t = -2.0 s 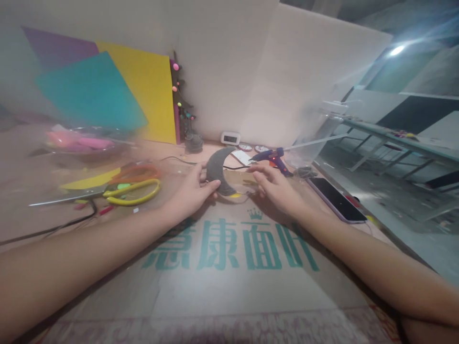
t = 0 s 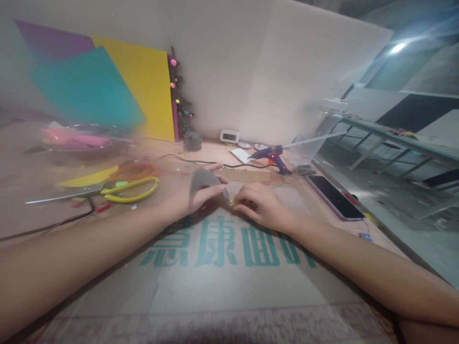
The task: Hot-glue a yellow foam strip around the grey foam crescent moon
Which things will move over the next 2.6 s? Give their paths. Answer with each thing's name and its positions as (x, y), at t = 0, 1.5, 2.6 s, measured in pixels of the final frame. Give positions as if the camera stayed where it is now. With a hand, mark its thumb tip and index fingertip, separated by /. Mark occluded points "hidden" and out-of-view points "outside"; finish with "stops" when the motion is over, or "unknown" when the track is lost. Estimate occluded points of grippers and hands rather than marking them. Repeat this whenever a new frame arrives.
grey foam crescent moon with yellow strip: (205, 178) hidden (209, 163)
blue hot glue gun: (272, 153) (272, 153) (287, 146)
right hand: (234, 208)/(237, 207) (269, 177)/(272, 185) (276, 154)/(277, 163)

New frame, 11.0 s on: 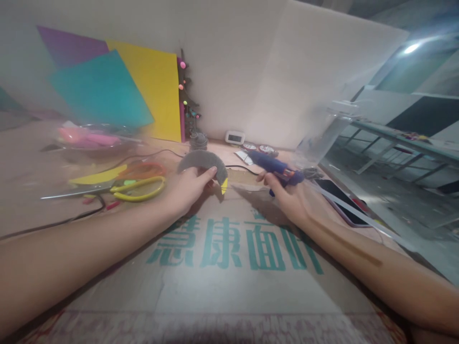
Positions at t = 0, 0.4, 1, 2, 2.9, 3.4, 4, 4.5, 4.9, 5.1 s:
grey foam crescent moon with yellow strip: (206, 160) (208, 160) (210, 162) (212, 162) (223, 172) (233, 174) (234, 170) stops
blue hot glue gun: (275, 167) (285, 155) (276, 154) stops
left hand: (217, 169)/(214, 178) (218, 170)/(215, 179) (221, 171)/(218, 181) (223, 173)/(219, 183) (233, 187)/(225, 195) (237, 196)/(227, 200) (231, 208)/(242, 193) (233, 205)/(240, 192) stops
right hand: (267, 174)/(263, 182) (279, 158)/(281, 159) (280, 167)/(280, 160) (241, 197)/(237, 185) (245, 195)/(239, 195) (245, 190)/(250, 200) (245, 189)/(250, 199) (237, 208)/(243, 208) (237, 205)/(243, 207) (236, 206)/(240, 207)

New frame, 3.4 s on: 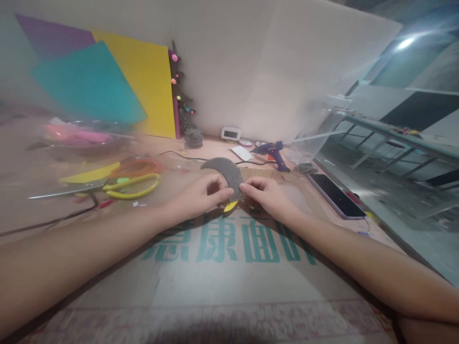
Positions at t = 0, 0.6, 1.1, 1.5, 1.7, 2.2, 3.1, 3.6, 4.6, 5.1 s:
left hand: (232, 191)/(223, 195) (227, 203)/(237, 188) (229, 201)/(235, 187) (230, 202)/(236, 187) (230, 201)/(236, 186) (228, 199)/(233, 185) (227, 200)/(234, 186) (230, 200)/(235, 187) (232, 198)/(234, 189) (230, 189)/(229, 183)
right hand: (240, 185)/(245, 195) (240, 185)/(245, 195) (232, 204)/(238, 203) (233, 200)/(239, 202) (232, 202)/(235, 203) (238, 189)/(236, 189) (234, 197)/(240, 202) (235, 197)/(240, 204) (234, 199)/(240, 206) (235, 195)/(241, 203)

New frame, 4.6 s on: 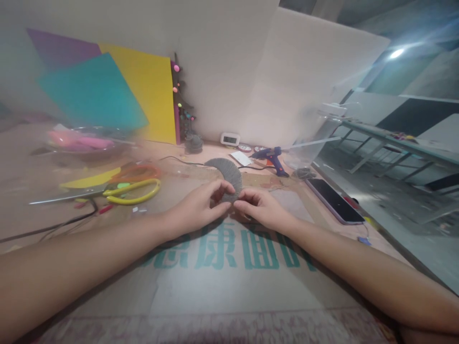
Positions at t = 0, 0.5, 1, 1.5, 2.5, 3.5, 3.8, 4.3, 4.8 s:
left hand: (231, 204)/(233, 194) (229, 195)/(228, 189) (228, 187)/(219, 197) (226, 184)/(216, 195) (225, 185)/(217, 194) (225, 186)/(217, 195) stops
right hand: (233, 205)/(240, 212) (234, 200)/(240, 209) (235, 200)/(233, 203) (241, 189)/(244, 194) (250, 193)/(242, 187) (248, 188)/(249, 185) (246, 184)/(248, 181) (245, 190)/(245, 184) (240, 192)/(237, 188)

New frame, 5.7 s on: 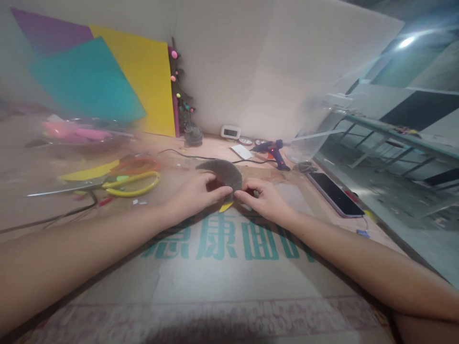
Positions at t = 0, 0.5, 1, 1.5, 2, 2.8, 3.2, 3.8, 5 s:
grey foam crescent moon with yellow strip: (226, 171) (226, 171) (226, 168) (226, 168) (221, 163) (222, 165) stops
left hand: (231, 188)/(221, 195) (227, 183)/(217, 199) (228, 184)/(221, 193) (231, 187)/(221, 196) (227, 178)/(217, 189) stops
right hand: (235, 193)/(244, 201) (236, 193)/(244, 202) (237, 191)/(244, 200) (237, 191)/(244, 201) (236, 193)/(235, 196) (241, 185)/(240, 195) (242, 185)/(245, 186) (243, 183)/(241, 186) (242, 182)/(238, 188)

